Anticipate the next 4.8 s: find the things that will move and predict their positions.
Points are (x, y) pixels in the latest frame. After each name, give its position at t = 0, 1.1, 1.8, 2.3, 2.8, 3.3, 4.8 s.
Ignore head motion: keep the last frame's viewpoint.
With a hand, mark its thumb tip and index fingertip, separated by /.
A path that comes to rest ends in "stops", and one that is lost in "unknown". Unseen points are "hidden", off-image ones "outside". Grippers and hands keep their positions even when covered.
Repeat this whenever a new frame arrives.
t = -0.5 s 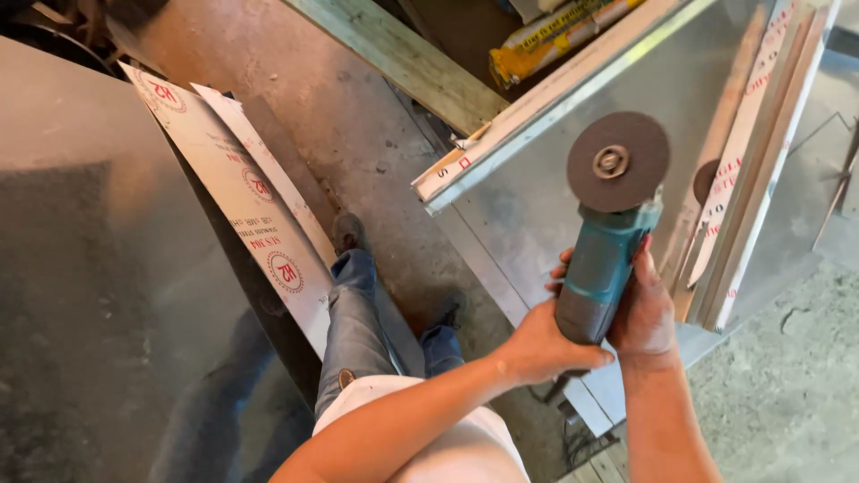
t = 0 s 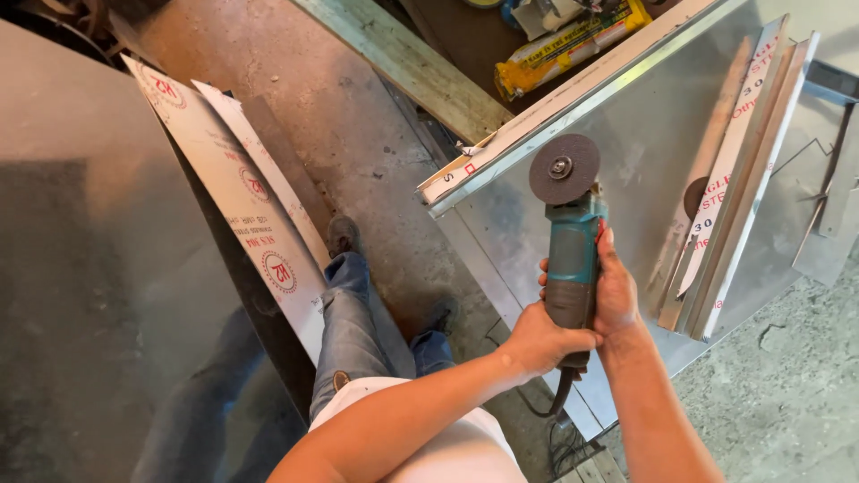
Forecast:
teal angle grinder: (572, 251) (564, 250) (550, 239) (559, 250) (562, 279) (625, 326) (633, 346)
left hand: (594, 339)/(588, 324) (558, 248)/(569, 257) (545, 236)/(557, 248) (546, 241)/(557, 260) (580, 274)/(563, 291) (450, 193)/(421, 178) (478, 136)/(450, 165)
right hand: (611, 231)/(562, 238) (557, 271)/(566, 230) (546, 262)/(553, 223) (550, 276)/(564, 244) (554, 303)/(570, 272) (628, 340)/(599, 327) (640, 364)/(609, 329)

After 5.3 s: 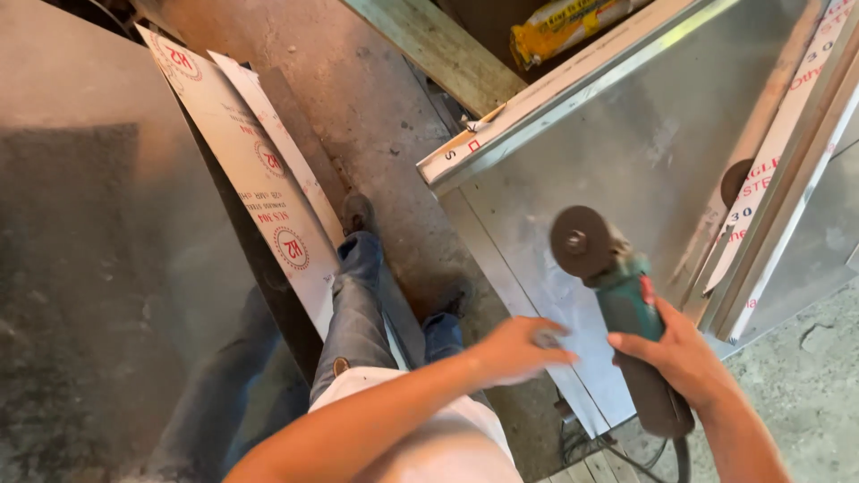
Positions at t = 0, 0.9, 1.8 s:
teal angle grinder: (631, 315) (606, 264) (568, 242)
left hand: (568, 351)/(556, 334) (640, 363)/(633, 346) (559, 246)/(579, 265)
right hand: (614, 336)/(624, 304) (639, 242)/(591, 242) (565, 270)/(576, 239)

